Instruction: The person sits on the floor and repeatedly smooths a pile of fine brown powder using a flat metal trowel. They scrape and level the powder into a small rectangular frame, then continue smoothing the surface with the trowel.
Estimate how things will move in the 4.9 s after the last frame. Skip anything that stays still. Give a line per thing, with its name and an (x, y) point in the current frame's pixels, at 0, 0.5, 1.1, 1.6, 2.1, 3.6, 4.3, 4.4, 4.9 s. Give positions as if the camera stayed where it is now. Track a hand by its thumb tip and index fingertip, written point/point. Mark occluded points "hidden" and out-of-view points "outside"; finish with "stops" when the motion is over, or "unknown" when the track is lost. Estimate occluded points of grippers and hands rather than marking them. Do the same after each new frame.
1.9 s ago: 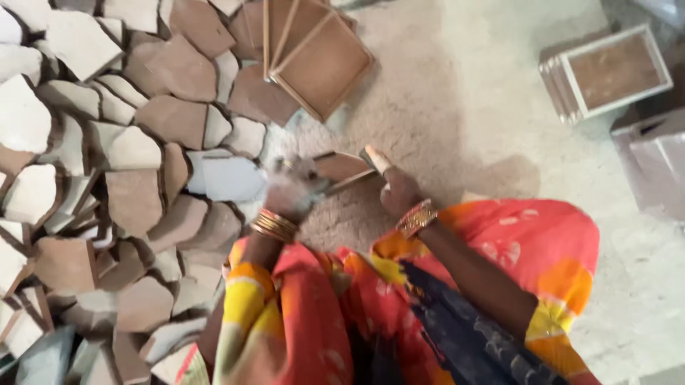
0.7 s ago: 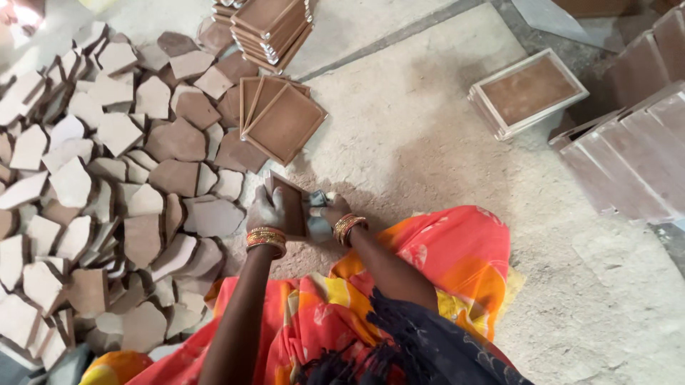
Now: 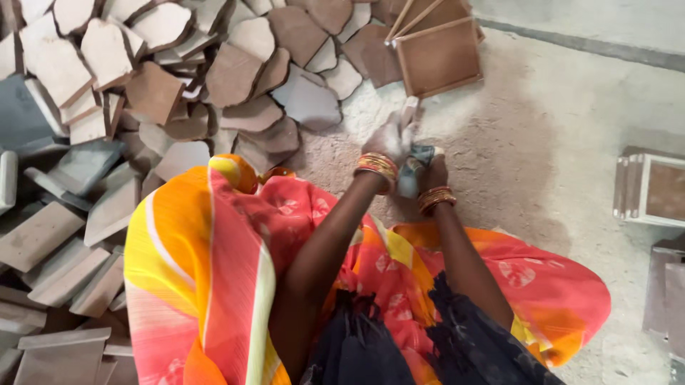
brown rectangular framed tile: (410, 123) (409, 124) (392, 137) (384, 143) (385, 144) (390, 132) (399, 135) (408, 133) (386, 157)
grey-blue flat smoothing tool: (414, 169) (424, 156) (412, 158) (408, 164) (404, 171) (400, 159) (405, 163) (418, 144) (403, 173)
left hand: (414, 122)/(404, 114) (413, 130)/(402, 120) (397, 132)/(384, 122) (388, 129)/(377, 123) (388, 124)/(378, 120) (393, 125)/(381, 122) (388, 144)/(384, 123) (380, 154)/(379, 134) (376, 188)/(372, 176)
right hand: (409, 154)/(427, 149) (405, 150)/(425, 146) (401, 154)/(423, 152) (399, 150)/(406, 149) (393, 166)/(408, 162) (403, 150)/(413, 142) (402, 163)/(409, 155) (411, 152)/(420, 146) (398, 169)/(408, 160)

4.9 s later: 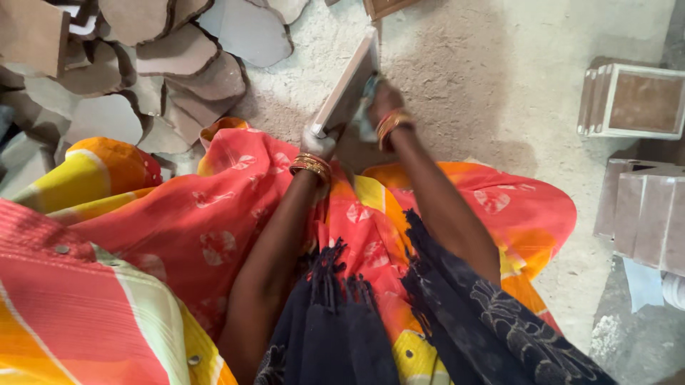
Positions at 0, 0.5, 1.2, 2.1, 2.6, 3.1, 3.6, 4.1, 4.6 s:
brown rectangular framed tile: (349, 86) (350, 82) (369, 75) (360, 82) (360, 77) (357, 85) (359, 86) (368, 77) (371, 59)
grey-blue flat smoothing tool: (369, 102) (374, 108) (382, 93) (357, 130) (372, 98) (376, 96) (366, 110) (372, 93) (373, 93)
left hand: (341, 123)/(336, 110) (337, 88)/(325, 72) (358, 80)/(352, 92) (346, 78)/(339, 93) (355, 80)/(340, 95) (351, 82)/(338, 100) (351, 80)/(340, 94) (354, 83)/(342, 98) (371, 72)/(366, 62)
right hand: (363, 98)/(373, 86) (361, 102)/(384, 89) (373, 79)/(390, 81) (350, 126)/(364, 116) (366, 87)/(383, 81) (369, 85)/(386, 82) (353, 122)/(365, 109) (379, 89)/(382, 88) (342, 115)/(347, 108)

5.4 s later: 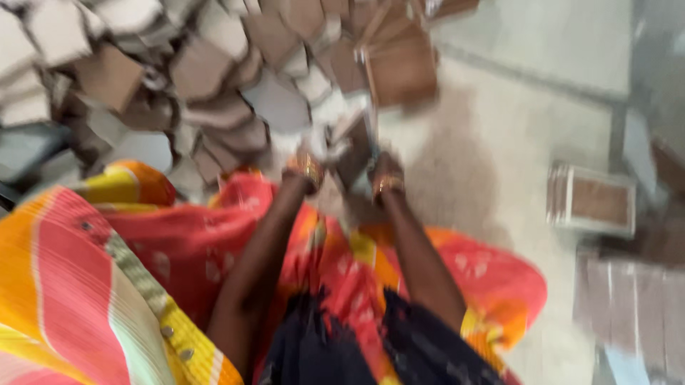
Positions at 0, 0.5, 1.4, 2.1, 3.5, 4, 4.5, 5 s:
brown rectangular framed tile: (353, 147) (358, 148) (357, 153) (354, 162) (359, 158) (357, 155) (351, 161) (351, 164)
grey-blue flat smoothing tool: (370, 171) (366, 191) (370, 172) (369, 184) (357, 188) (363, 182) stops
left hand: (331, 164)/(325, 152) (357, 142)/(340, 140) (358, 150)/(344, 148) (352, 152)/(335, 155) (358, 155)/(340, 158) (357, 157)/(342, 155) (358, 131)/(349, 124) (355, 135)/(347, 129)
right hand: (371, 163)/(380, 160) (356, 187)/(372, 184) (367, 172)/(378, 171) (363, 175)/(376, 178) (336, 199)/(347, 186) (357, 175)/(363, 168) (365, 170)/(377, 167) (361, 172)/(376, 172)

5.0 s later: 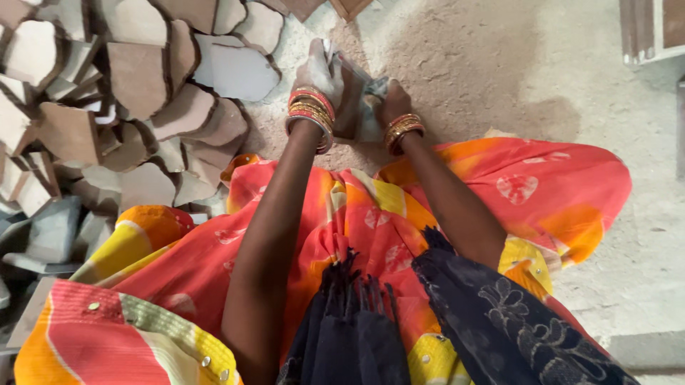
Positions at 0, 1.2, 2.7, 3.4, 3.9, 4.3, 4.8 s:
brown rectangular framed tile: (347, 91) (342, 110) (354, 102) (385, 112) (372, 93) (373, 95) (375, 68)
grey-blue flat smoothing tool: (371, 102) (365, 123) (386, 97) (388, 85) (389, 77) (389, 73) (389, 71)
left hand: (337, 55)/(326, 50) (330, 91)/(325, 81) (347, 143)/(344, 128) (357, 166)/(351, 166) (368, 167)/(363, 168) (370, 169)/(366, 169) (381, 115)/(376, 103)
right hand: (366, 90)/(383, 83) (359, 138)/(368, 125) (376, 86)/(394, 84) (388, 90)/(397, 86) (385, 77)/(398, 75) (382, 78)/(396, 73) (375, 80)/(389, 72)

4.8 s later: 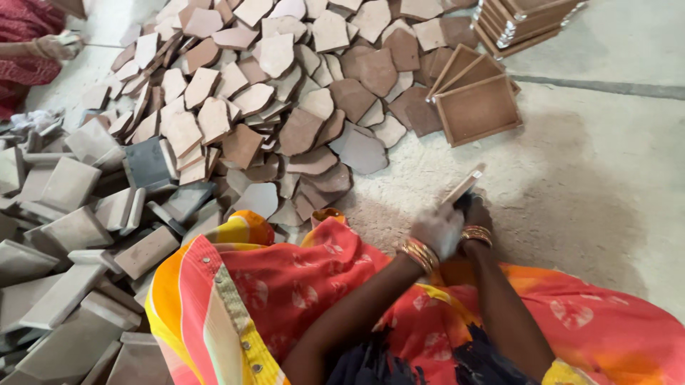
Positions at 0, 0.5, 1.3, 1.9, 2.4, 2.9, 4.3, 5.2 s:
brown rectangular framed tile: (461, 192) (426, 179) (436, 177) (441, 178) (434, 175) (432, 172) (435, 173) (441, 166)
grey-blue flat smoothing tool: (470, 201) (472, 199) (449, 190) (447, 196) (428, 214) (428, 211) (405, 240) (417, 232)
left hand: (454, 230)/(453, 218) (412, 184)/(416, 170) (414, 196)/(418, 178) (423, 199)/(424, 182) (413, 193)/(416, 176) (409, 190)/(415, 172) (418, 191)/(420, 173) (425, 188)/(428, 166)
right hand: (456, 204)/(469, 202) (462, 205)/(476, 196) (450, 193)/(450, 184) (446, 203)/(445, 196) (421, 217)/(424, 215) (431, 210)/(434, 211) (402, 219)/(410, 215) (414, 224)/(424, 217)

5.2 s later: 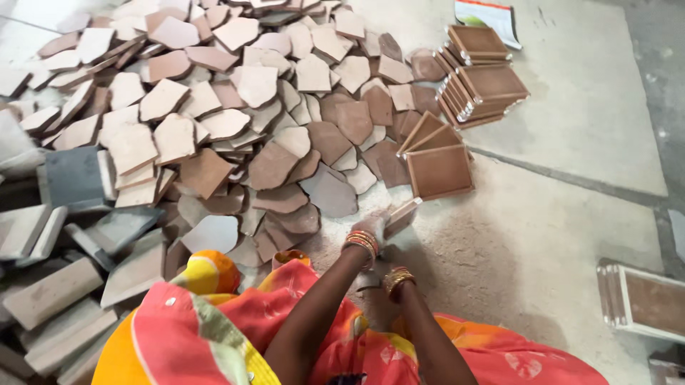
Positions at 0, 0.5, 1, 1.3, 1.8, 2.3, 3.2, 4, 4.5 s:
brown rectangular framed tile: (400, 218) (398, 219) (396, 228) (395, 228) (397, 230) (398, 227) (399, 222) (384, 237) (399, 244)
grey-blue flat smoothing tool: (369, 279) (380, 258) (379, 259) (379, 264) (371, 279) (393, 253) (382, 256) (411, 243) (404, 279)
left hand: (384, 237)/(388, 217) (391, 239)/(384, 229) (399, 223)/(386, 226) (397, 223)/(383, 231) (400, 226)/(386, 231) (399, 224)/(387, 228) (394, 223)/(387, 222) (373, 246)/(363, 235) (394, 230)/(381, 227)
right hand: (368, 272)/(377, 264) (364, 262)/(375, 252) (369, 256)/(378, 255) (365, 262)/(373, 262) (367, 266)/(376, 264) (393, 238)/(403, 234) (374, 250)/(380, 249) (403, 247)/(416, 243) (402, 274)/(408, 268)

